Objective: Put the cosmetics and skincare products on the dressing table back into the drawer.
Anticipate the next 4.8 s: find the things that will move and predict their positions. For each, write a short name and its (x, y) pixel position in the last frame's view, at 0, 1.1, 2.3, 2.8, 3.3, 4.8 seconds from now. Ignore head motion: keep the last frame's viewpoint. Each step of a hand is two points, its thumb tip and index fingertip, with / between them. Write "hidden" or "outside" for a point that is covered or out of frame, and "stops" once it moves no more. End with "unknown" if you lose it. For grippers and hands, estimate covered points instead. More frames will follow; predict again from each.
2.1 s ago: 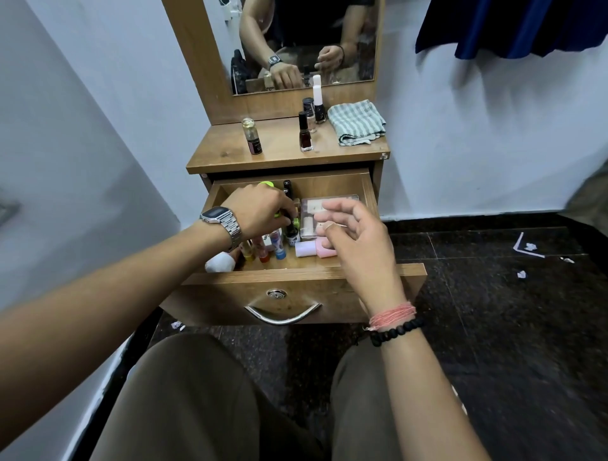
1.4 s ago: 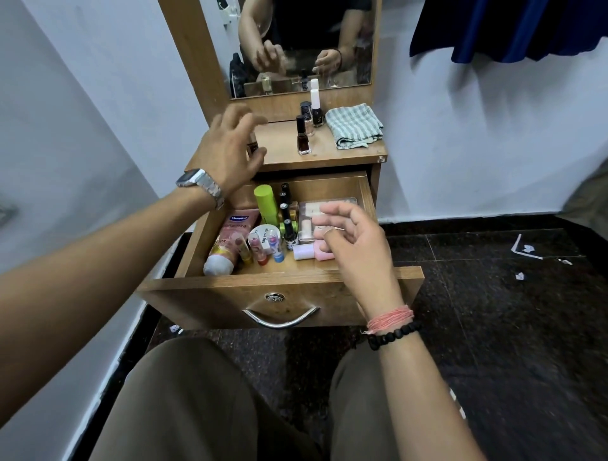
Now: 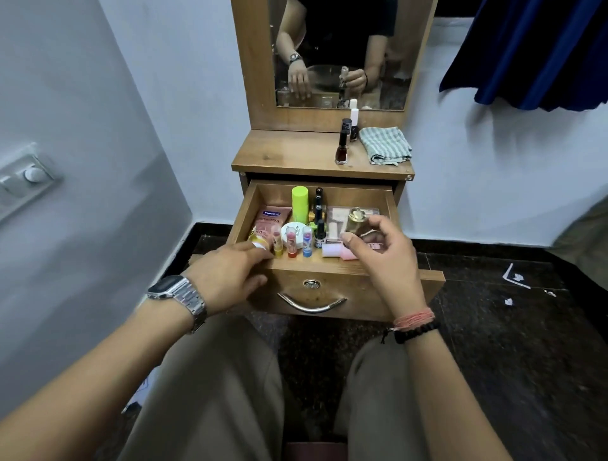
small gold-capped bottle: (353, 224) (318, 247) (318, 253) stops
dark red nail polish with black cap: (341, 148) (341, 148) (339, 148) (280, 180) (276, 250) (271, 250)
left hand: (266, 274)/(277, 249) (246, 256)/(271, 247) (251, 256)/(272, 249) (250, 259)/(274, 253) (248, 261)/(273, 253) (250, 256)/(277, 245)
right hand: (343, 232)/(356, 224) (314, 257)/(314, 244) (356, 136)/(334, 127) (284, 165)/(280, 162) (278, 242)/(272, 243) (361, 116)/(347, 110)

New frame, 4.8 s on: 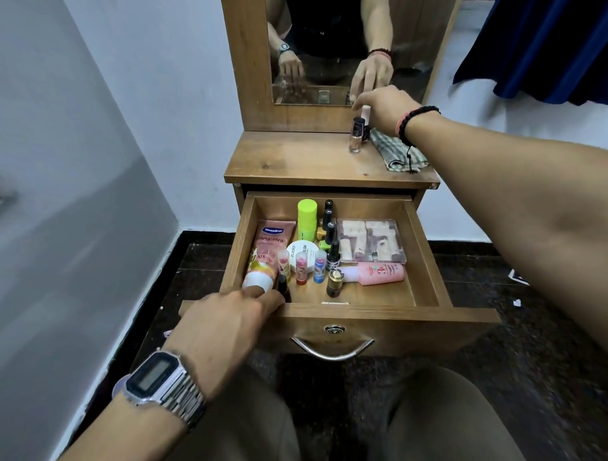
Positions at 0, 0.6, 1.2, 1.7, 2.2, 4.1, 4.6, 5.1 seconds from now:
dark nail polish with white cap: (365, 122) (424, 85) (417, 281) (411, 325) (324, 288) hidden (354, 258) (336, 270)
left hand: (259, 301)/(291, 282) (253, 309)/(292, 287) (275, 314)/(300, 288) (361, 298)/(363, 280) (307, 279)/(314, 270) unknown
right hand: (376, 115)/(358, 108) (441, 77)/(420, 79) (380, 267)/(368, 248) (343, 311)/(359, 245) (410, 261)/(426, 224) (401, 264)/(403, 236) (376, 275)/(375, 247) (376, 266)/(369, 274)

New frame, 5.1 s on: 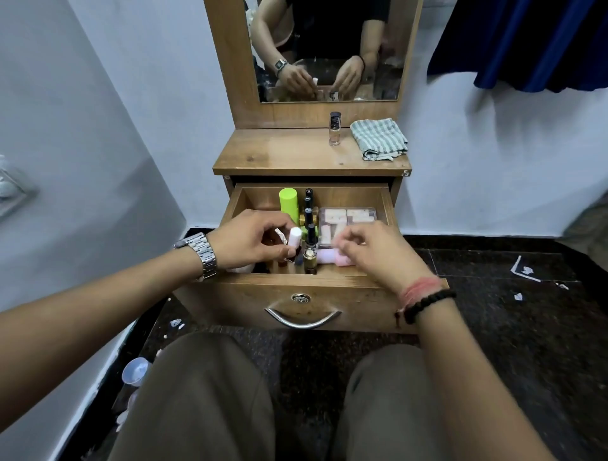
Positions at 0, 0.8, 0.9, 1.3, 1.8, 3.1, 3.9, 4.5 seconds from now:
dark nail polish with white cap: (294, 241) (283, 265) stops
nude nail polish with wide black cap: (334, 128) (334, 128) (334, 128) (334, 128) (334, 128) (334, 128) (334, 128) (339, 113)
small peach nail polish with black cap: hidden hidden hidden hidden (340, 253) (343, 228) (329, 266) (329, 261)
left hand: (296, 251)/(295, 244) (283, 267)/(293, 264) (281, 268)/(293, 265) (273, 265)/(292, 265) (285, 242)/(298, 238) (331, 230)/(330, 217) (336, 257)/(342, 254) (315, 246)/(331, 225)
right hand: (336, 241)/(331, 249) (353, 260)/(356, 261) (355, 260)/(359, 267) (362, 264)/(360, 275) (337, 256)/(327, 247) (346, 207)/(337, 213) (351, 122)/(340, 97) (334, 113)/(334, 100)

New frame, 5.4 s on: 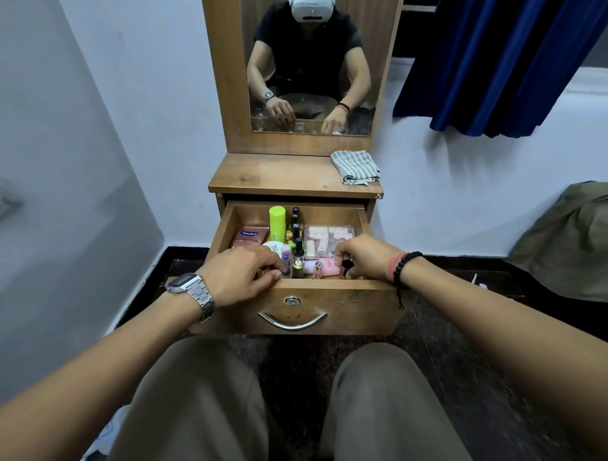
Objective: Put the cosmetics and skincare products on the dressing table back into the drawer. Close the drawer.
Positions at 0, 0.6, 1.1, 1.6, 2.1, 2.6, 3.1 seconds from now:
wooden drawer with metal handle: (293, 283) (293, 283) (293, 283) (295, 243) (295, 226) (294, 217) (295, 214)
left hand: (281, 270)/(285, 271) (279, 263)/(279, 239) (279, 249)/(274, 225) (283, 211)/(277, 188) (283, 191)/(281, 177) (285, 198)/(282, 175) (271, 196)/(281, 173)
right hand: (350, 274)/(342, 264) (319, 253)/(321, 233) (303, 251)/(312, 223) (306, 214)/(315, 189) (298, 212)/(304, 181) (304, 208)/(303, 182) (308, 205)/(303, 184)

